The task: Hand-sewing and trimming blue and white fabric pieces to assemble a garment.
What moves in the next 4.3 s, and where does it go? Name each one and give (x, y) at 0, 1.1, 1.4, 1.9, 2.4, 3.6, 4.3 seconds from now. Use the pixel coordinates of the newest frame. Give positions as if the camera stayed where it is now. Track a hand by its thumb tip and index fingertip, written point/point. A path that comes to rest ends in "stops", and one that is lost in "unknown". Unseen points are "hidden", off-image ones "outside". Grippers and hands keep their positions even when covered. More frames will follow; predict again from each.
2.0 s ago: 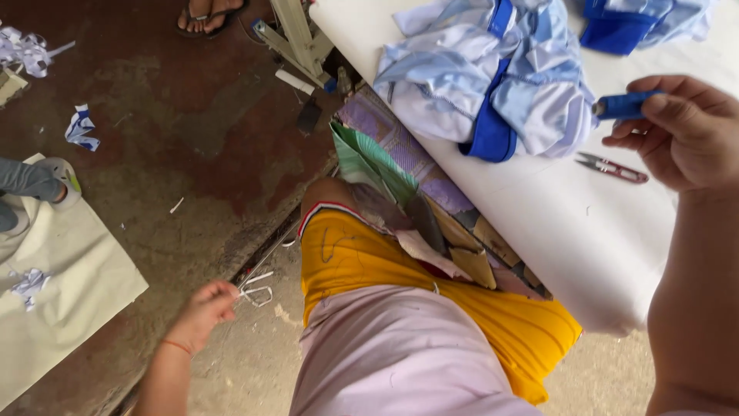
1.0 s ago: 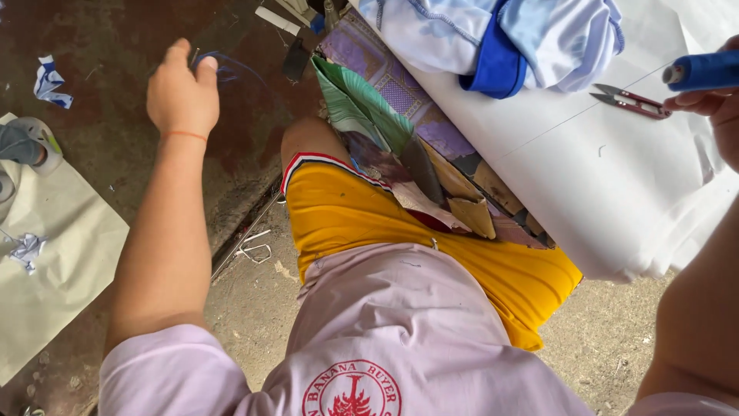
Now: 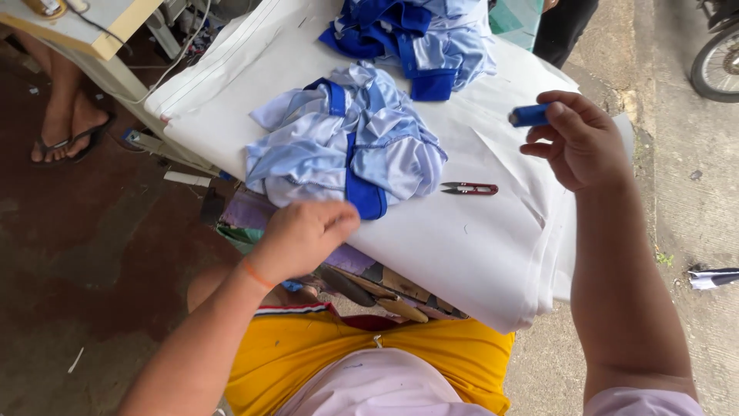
blue thread spool: (532, 116) (504, 105) (482, 101) (496, 98) (473, 101) (508, 111) (480, 118)
length of blue thread: hidden (384, 222) (390, 222) (393, 219) (405, 216) (396, 219) hidden
left hand: (351, 220)/(356, 217) (380, 161)/(377, 174) (393, 141)/(399, 138) (407, 139)/(404, 150) (437, 136)/(432, 113) (417, 152)/(419, 156) (453, 152)/(446, 154)
right hand: (550, 112)/(540, 100) (521, 93)/(516, 89) (501, 92)/(497, 83) (517, 88)/(511, 79) (493, 93)/(487, 81) (534, 103)/(524, 98) (509, 108)/(502, 101)

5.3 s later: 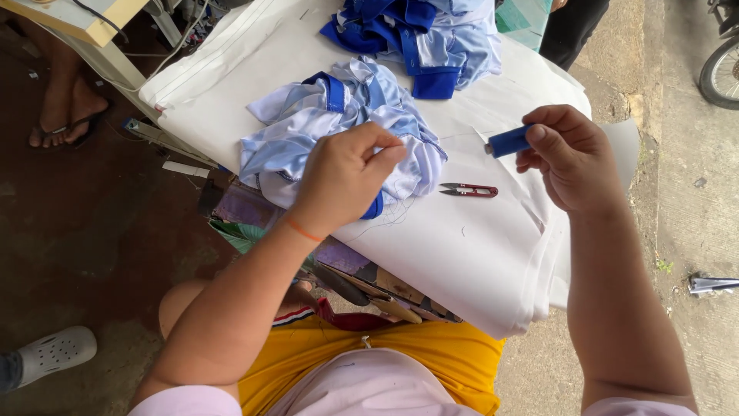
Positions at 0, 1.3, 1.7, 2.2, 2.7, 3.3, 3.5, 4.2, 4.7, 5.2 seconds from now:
blue thread spool: (510, 142) (510, 123) (495, 115) (506, 124) (524, 119) (563, 114) (555, 116) (538, 131) (464, 107) (503, 121)
length of blue thread: (395, 213) (388, 216) (390, 217) (393, 218) (395, 218) (389, 218) (394, 217) (393, 212) (393, 217) (380, 223)
left hand: (400, 151)/(397, 160) (407, 173)/(411, 149) (461, 148)/(461, 150) (464, 145)/(466, 144) (361, 198)/(370, 168) (387, 179)/(386, 186) (380, 184)/(390, 158) (350, 204)/(353, 203) (434, 143)/(432, 120) (382, 152)/(384, 155)
right hand: (536, 128)/(531, 120) (538, 113)/(540, 106) (529, 99)/(516, 94) (540, 107)/(527, 105) (552, 111)/(555, 107) (590, 110)/(590, 106) (584, 108)/(585, 105) (561, 128)/(560, 121) (487, 107)/(482, 89) (529, 117)/(527, 110)

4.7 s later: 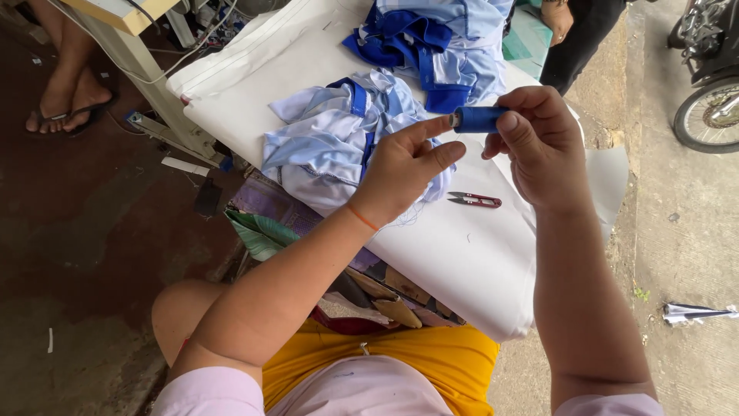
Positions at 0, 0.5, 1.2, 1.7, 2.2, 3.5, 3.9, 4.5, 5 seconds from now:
blue thread spool: (480, 120) (515, 136) (469, 183) (418, 103) stops
red thread snips: (475, 200) (475, 200) (475, 200) (494, 204) (468, 203) (474, 162) (477, 185) stops
length of blue thread: (413, 215) (404, 217) (404, 221) (406, 218) (408, 218) (405, 218) (404, 223) (396, 227) (392, 231)
left hand: (458, 147)/(455, 128) (411, 151)/(412, 155) (356, 228)/(358, 227) (361, 235)/(363, 236) (359, 250)/(362, 251) (356, 274)/(357, 269) (364, 278)/(366, 273) (330, 270)/(331, 249) (265, 348)/(270, 342)
right hand: (506, 119)/(502, 103) (542, 131)/(539, 126) (476, 188)/(484, 177) (494, 216)/(495, 205) (467, 214)/(473, 200) (466, 162)/(479, 163) (439, 206)/(446, 225) (480, 195)/(482, 197) (535, 204)/(529, 215)

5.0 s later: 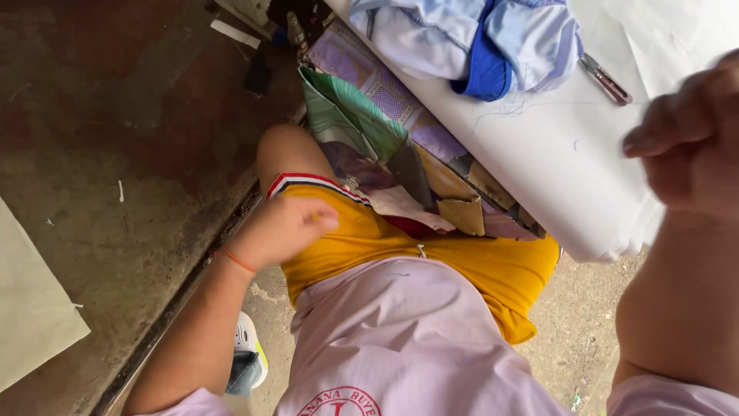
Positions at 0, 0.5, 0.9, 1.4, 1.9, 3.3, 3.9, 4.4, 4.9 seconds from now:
length of blue thread: (503, 110) (522, 104) (541, 99) (549, 93) outside (568, 85) (562, 89) (556, 92) (556, 93)
left hand: (332, 220)/(334, 216) (411, 201)/(394, 215) (535, 45)/(531, 59) outside outside outside (569, 16)/(556, 24) (569, 31)/outside (566, 47)/(586, 2)
right hand: (728, 93)/(708, 109) (524, 114)/(523, 123) outside outside outside (575, 38)/(555, 47) (567, 52)/(549, 58) (583, 57)/(563, 61) (588, 59)/(567, 63)

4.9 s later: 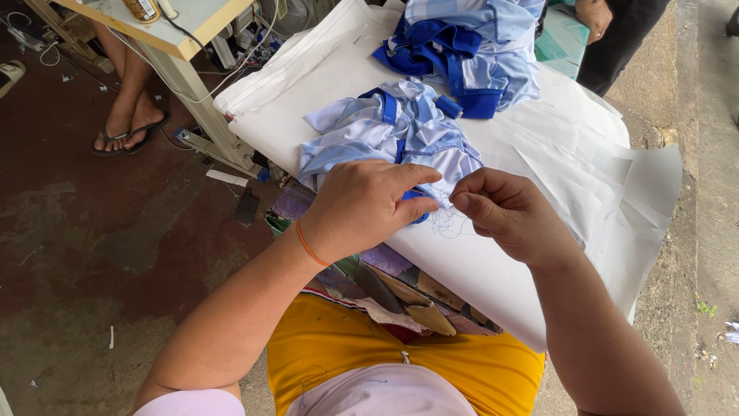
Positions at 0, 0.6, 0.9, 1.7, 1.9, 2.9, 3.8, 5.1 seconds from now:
length of blue thread: (448, 223) (448, 223) (447, 225) (447, 224) (444, 224) (443, 246) (420, 234) (427, 238)
sewing needle: hidden hidden hidden hidden hidden (426, 223) (379, 191) (415, 201)
left hand: (433, 200)/(437, 171) (427, 194)/(434, 183) (428, 194)/(434, 192) (424, 205)/(429, 198) (426, 207)/(425, 213) (425, 210)/(429, 209) (363, 190)/(373, 190) (405, 215)/(401, 209)
right hand: (460, 199)/(450, 201) (456, 198)/(449, 201) (458, 201)/(447, 203) (464, 207)/(455, 211) (459, 210)/(451, 206) (434, 216)/(432, 221) (419, 198)/(417, 199) (427, 199)/(423, 200)

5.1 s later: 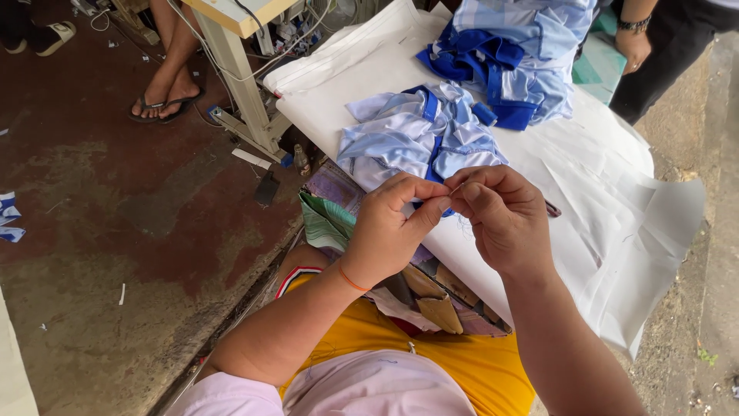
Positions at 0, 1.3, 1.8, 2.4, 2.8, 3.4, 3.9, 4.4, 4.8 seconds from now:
length of blue thread: (464, 224) (447, 231) (457, 229) (463, 229) (463, 229) (484, 226) (498, 217) (478, 230) hidden
sewing needle: (456, 190) (447, 191) (458, 193) (462, 200) (463, 203) (492, 206) (501, 203) hidden hidden
left hand: (449, 199)/(444, 194) (430, 203)/(429, 195) (443, 205)/(441, 197) (449, 207)/(448, 201) (452, 209)/(450, 202) (486, 209)/(483, 204) (500, 206)/(496, 201) (482, 203)/(493, 200) (497, 202)/(486, 202)
right hand: (468, 189)/(464, 190) (458, 191)/(455, 192) (468, 193)/(466, 193) (474, 197)/(470, 198) (475, 199)/(470, 199) (508, 203)/(501, 200) (513, 202)/(508, 198) (488, 211)/(487, 214) (490, 195)/(473, 196)

